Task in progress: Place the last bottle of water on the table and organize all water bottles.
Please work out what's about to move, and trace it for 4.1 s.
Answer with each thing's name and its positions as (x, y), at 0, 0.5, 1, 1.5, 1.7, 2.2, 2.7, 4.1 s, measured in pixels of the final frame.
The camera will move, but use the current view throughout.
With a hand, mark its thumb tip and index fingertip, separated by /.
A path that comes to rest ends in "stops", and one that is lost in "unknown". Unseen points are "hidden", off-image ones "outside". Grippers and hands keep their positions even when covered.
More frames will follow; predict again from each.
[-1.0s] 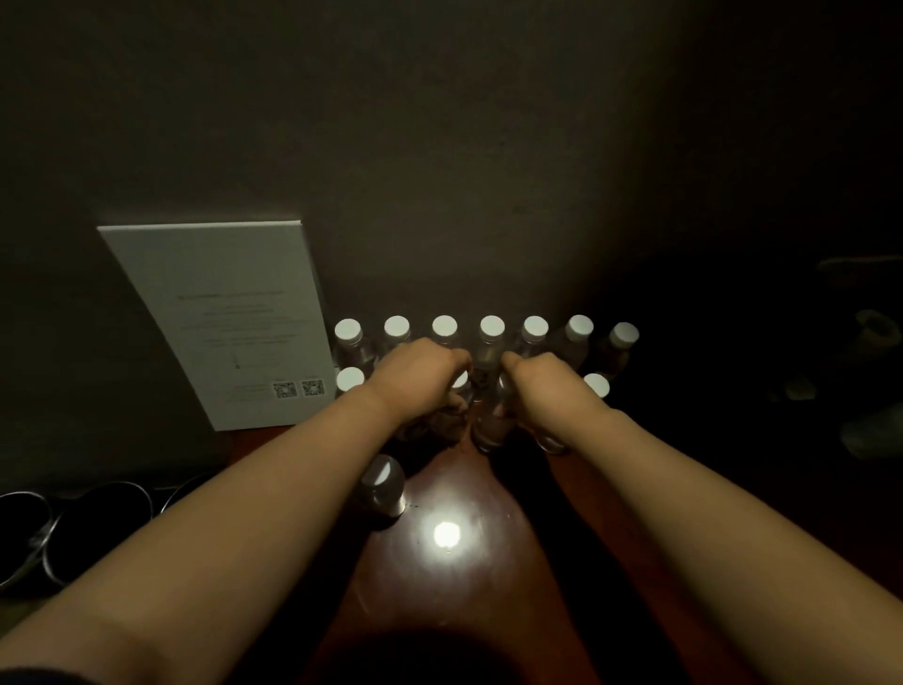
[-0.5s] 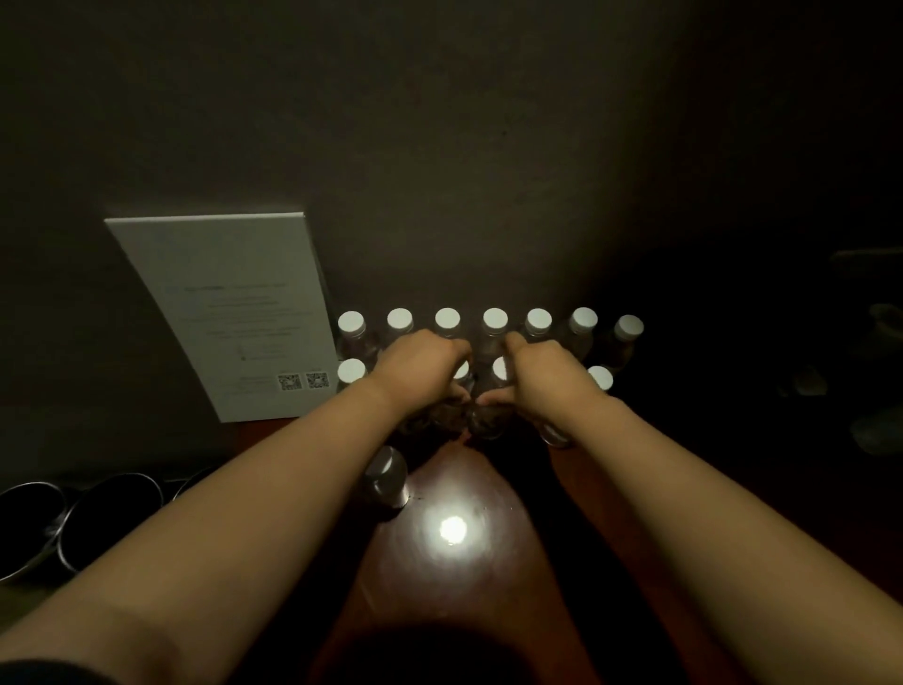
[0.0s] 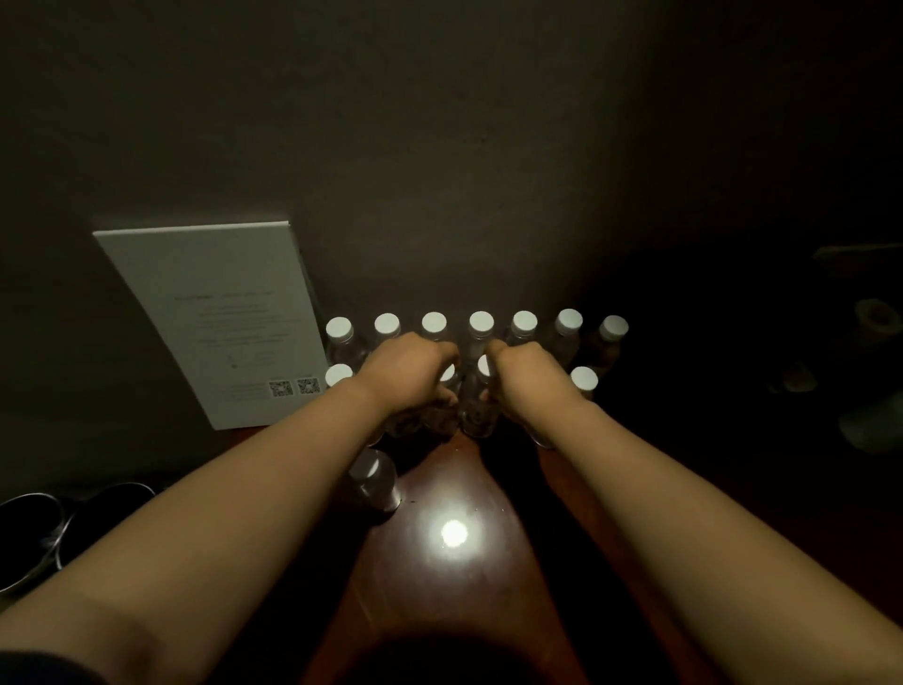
clear water bottle with white cap: (566, 408) (559, 410) (523, 399) (527, 400) (524, 401) (524, 401) (524, 401) (534, 401)
clear water bottle with white cap: (374, 479) (374, 479) (374, 479) (374, 479) (374, 479) (413, 478) (452, 477) (555, 397)
left hand: (456, 396)/(447, 363) (496, 394)/(500, 359) (500, 394)/(492, 363) (503, 395)/(495, 361) (495, 389)/(493, 339) (375, 384)/(370, 353) (417, 390)/(419, 351) (544, 389)/(544, 357)
right hand: (486, 391)/(493, 358) (560, 414)/(556, 367) (509, 390)/(536, 359) (505, 393)/(538, 366) (533, 356)/(558, 348) (325, 488)/(347, 429) (449, 476)/(463, 448) (576, 387)/(572, 356)

